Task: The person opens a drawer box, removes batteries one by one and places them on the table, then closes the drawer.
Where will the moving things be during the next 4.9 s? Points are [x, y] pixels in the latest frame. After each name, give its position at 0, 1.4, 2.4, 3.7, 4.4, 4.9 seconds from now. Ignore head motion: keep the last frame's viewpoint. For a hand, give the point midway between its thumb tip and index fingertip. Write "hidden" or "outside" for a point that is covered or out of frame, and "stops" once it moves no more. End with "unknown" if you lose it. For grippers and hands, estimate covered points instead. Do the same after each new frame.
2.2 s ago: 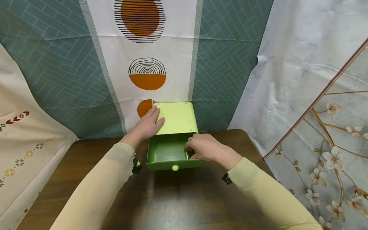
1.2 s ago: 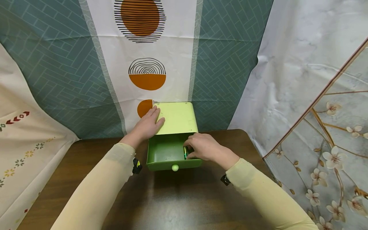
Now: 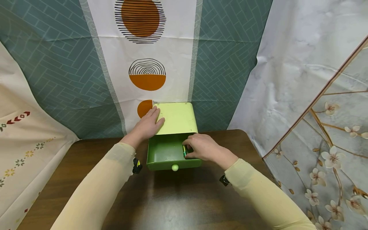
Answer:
green and gold battery: [185, 151] [185, 147] [201, 141] [221, 147] [220, 152] [215, 150]
right hand: [184, 154] [184, 149] [200, 143] [219, 147] [219, 152] [214, 151]

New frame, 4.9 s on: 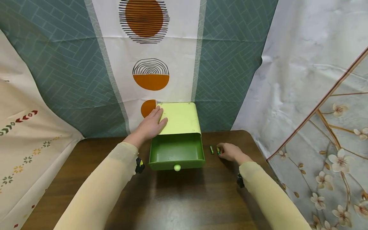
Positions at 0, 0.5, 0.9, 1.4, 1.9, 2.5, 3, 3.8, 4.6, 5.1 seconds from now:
right hand: [217, 151] [214, 151] [213, 150] [212, 150] [213, 150] [215, 151] [217, 151] [215, 150] [211, 156] [209, 157]

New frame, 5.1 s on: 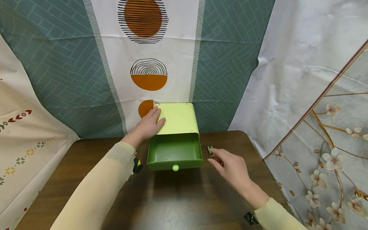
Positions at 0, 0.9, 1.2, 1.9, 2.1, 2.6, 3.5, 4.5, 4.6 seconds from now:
green drawer with round knob: [175, 155] [175, 155] [175, 155] [175, 155] [175, 155] [175, 155] [176, 146] [176, 141] [176, 141]
right hand: [207, 157] [194, 166] [187, 169] [177, 171] [175, 171] [173, 169] [174, 154] [174, 146] [174, 146]

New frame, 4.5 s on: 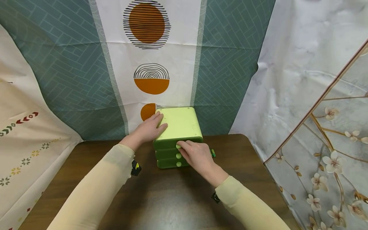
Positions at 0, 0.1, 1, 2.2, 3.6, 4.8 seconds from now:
left hand: [163, 119] [163, 119] [166, 120] [174, 132] [173, 129] [173, 127]
right hand: [176, 148] [176, 148] [176, 147] [180, 158] [175, 157] [176, 162]

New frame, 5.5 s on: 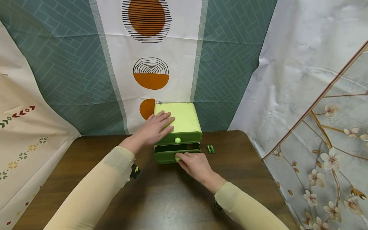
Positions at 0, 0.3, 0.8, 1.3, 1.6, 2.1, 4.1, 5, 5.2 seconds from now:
green drawer with round knob: [177, 153] [177, 154] [177, 155] [177, 156] [177, 157] [177, 158] [176, 162] stops
right hand: [175, 160] [175, 161] [174, 163] [175, 166] [175, 168] [175, 171] [174, 178] stops

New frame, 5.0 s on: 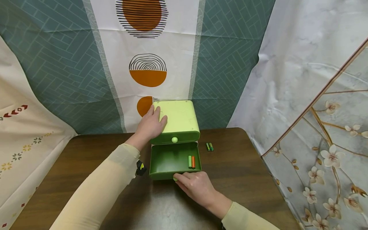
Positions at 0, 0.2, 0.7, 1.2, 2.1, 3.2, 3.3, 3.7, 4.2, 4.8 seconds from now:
right hand: [173, 180] [173, 180] [174, 181] [174, 181] [177, 181] [188, 160] [189, 159] [189, 157] [189, 160] [189, 164]

